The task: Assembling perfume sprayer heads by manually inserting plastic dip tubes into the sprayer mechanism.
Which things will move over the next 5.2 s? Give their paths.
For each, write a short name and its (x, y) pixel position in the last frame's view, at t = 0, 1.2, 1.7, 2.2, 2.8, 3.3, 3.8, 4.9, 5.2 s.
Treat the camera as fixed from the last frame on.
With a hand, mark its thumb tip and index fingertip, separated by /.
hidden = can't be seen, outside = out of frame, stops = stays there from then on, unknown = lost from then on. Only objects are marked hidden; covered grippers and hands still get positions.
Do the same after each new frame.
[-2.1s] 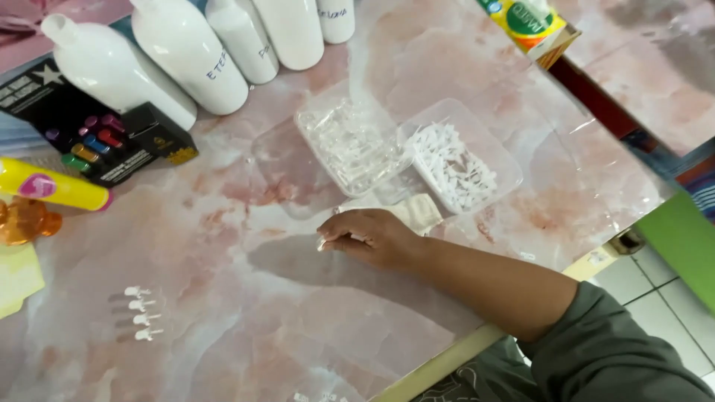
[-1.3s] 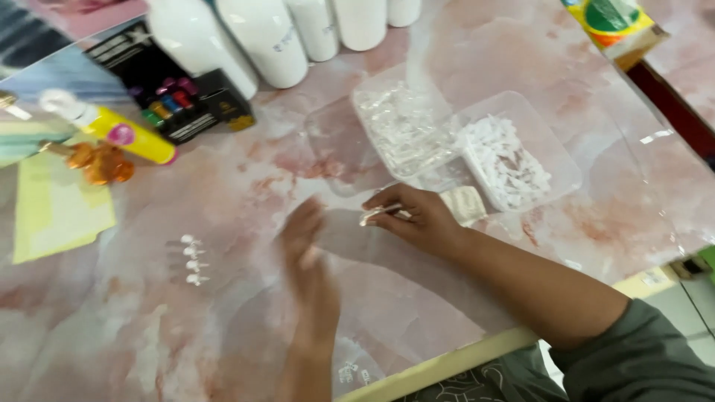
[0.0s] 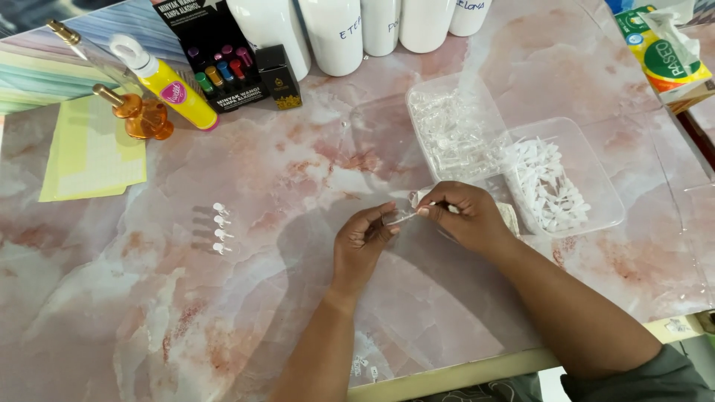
white cotton swab: (404, 218) (413, 225) (407, 216) (406, 217) (409, 217) (408, 214) (410, 216) (418, 208) (413, 217)
left hand: (401, 225)/(396, 205) (412, 237)/(401, 217) (401, 234)/(394, 214) stops
right hand: (419, 206)/(420, 206) (418, 218)/(414, 211) (420, 206)/(414, 218) (418, 208)/(413, 217) (416, 214)/(413, 210) (413, 212)/(412, 213) (419, 202)/(412, 212) (431, 190)/(424, 205) (421, 202)/(418, 214)

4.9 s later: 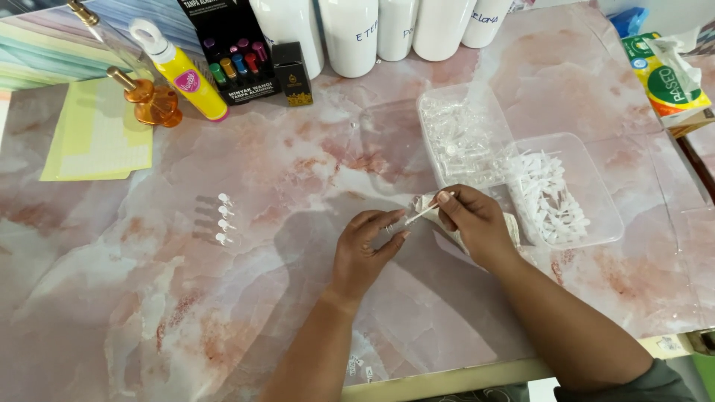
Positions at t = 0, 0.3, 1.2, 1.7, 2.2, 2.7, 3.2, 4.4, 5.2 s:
white cotton swab: (425, 211) (420, 219) (417, 213) (421, 217) (420, 221) (411, 219) (418, 221) (410, 223) (413, 229)
right hand: (439, 194)/(431, 208) (428, 205)/(424, 216) (427, 206)/(424, 204) (436, 208)/(433, 206) (435, 205)/(428, 211) (421, 215)/(416, 215) (422, 219)/(418, 216) (421, 218)/(416, 216) (426, 222)/(419, 227)

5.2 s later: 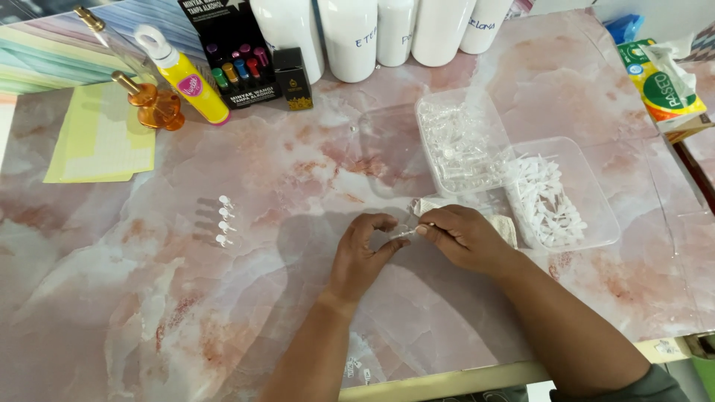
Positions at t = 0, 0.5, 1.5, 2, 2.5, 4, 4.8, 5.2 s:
left hand: (406, 239)/(395, 219) (404, 236)/(400, 219) (386, 227)/(399, 229) (382, 225)/(397, 235) (377, 224)/(387, 242) (395, 235)/(404, 246) (411, 243)/(409, 236) (413, 245)/(410, 232)
right hand: (423, 224)/(417, 229) (419, 221)/(427, 225) (422, 210)/(415, 221) (415, 211)/(414, 219) (416, 229)/(412, 228) (424, 221)/(431, 239) (432, 216)/(435, 228) (435, 222)/(437, 236)

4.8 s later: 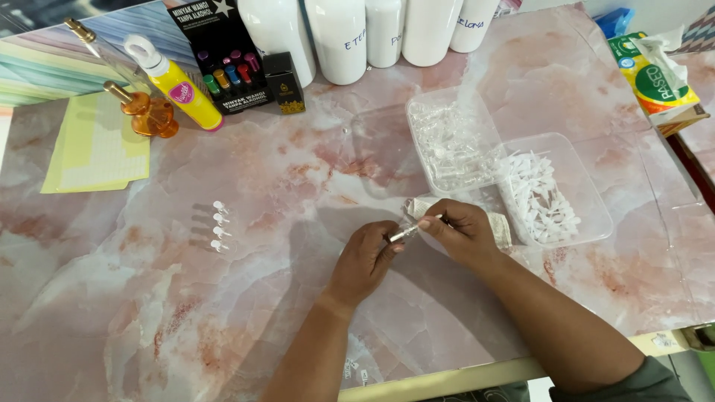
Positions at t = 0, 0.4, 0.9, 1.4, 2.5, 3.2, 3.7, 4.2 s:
left hand: (402, 242)/(401, 235) (404, 244)/(402, 232) (406, 243)/(403, 229) (404, 241)/(401, 229) (396, 235)/(398, 238) (378, 231)/(391, 242) (386, 236)/(391, 235) (387, 236)/(391, 234)
right hand: (423, 215)/(426, 226) (425, 221)/(428, 234) (422, 219)/(433, 232) (422, 212)/(421, 228) (419, 214)/(424, 231) (419, 215)/(424, 231) (424, 191)/(421, 222) (420, 196)/(421, 226)

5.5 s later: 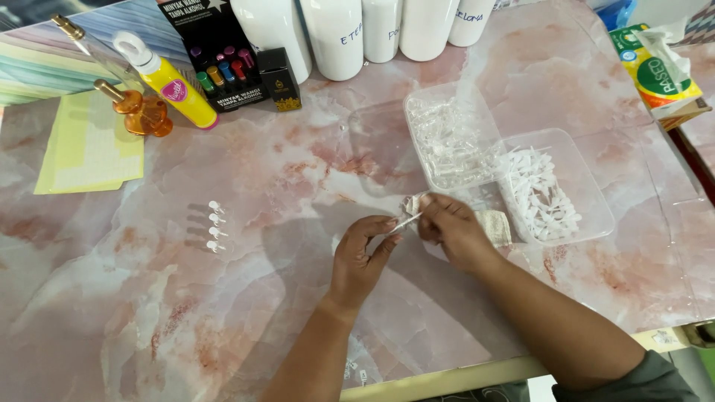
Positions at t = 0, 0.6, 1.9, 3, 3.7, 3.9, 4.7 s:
white cotton swab: (406, 222) (403, 226) (382, 215) (376, 227) (382, 237) hidden hidden
small clear vial: (394, 228) (399, 229) (361, 210) (384, 219) (388, 224) (385, 225) (381, 222)
off-white cloth: (470, 221) (470, 221) (470, 221) (422, 212) (419, 217) (413, 216) (410, 215)
left hand: (397, 235)/(392, 224) (408, 244)/(404, 213) (371, 218)/(357, 194) (399, 236)/(381, 205) (392, 238)/(388, 203) (394, 237)/(389, 206) (390, 232)/(387, 208)
right hand: (418, 201)/(421, 226) (420, 198)/(422, 225) (403, 214)/(406, 210) (414, 231)/(404, 220) (399, 237)/(391, 224) (401, 231)/(391, 217) (397, 231)/(389, 216)

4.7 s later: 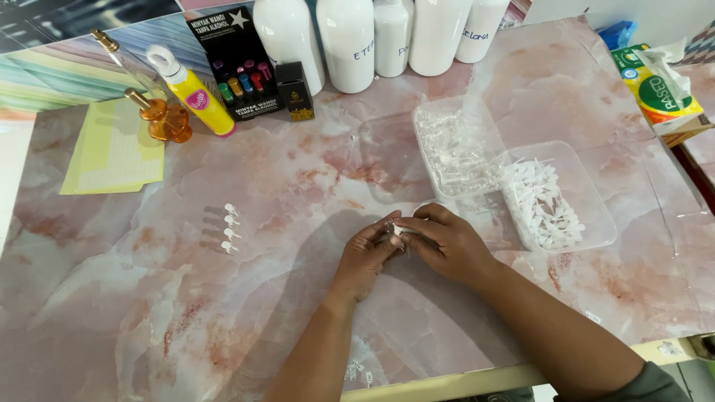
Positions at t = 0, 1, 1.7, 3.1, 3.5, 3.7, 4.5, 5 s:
off-white cloth: (418, 219) (423, 218) (420, 223) (428, 258) (431, 249) (430, 235) (421, 247) (425, 250)
left hand: (398, 236)/(396, 213) (391, 233)/(382, 201) (396, 239)/(379, 199) (399, 233)/(391, 217) (396, 229)/(386, 211) (408, 238)/(380, 201) (407, 249)/(390, 209) (408, 255)/(387, 207)
right hand: (405, 235)/(398, 220) (402, 236)/(395, 221) (397, 235)/(393, 221) (408, 226)/(410, 220) (419, 219)/(424, 212) (415, 222)/(417, 215) (411, 232)/(405, 220) (419, 243)/(418, 228)

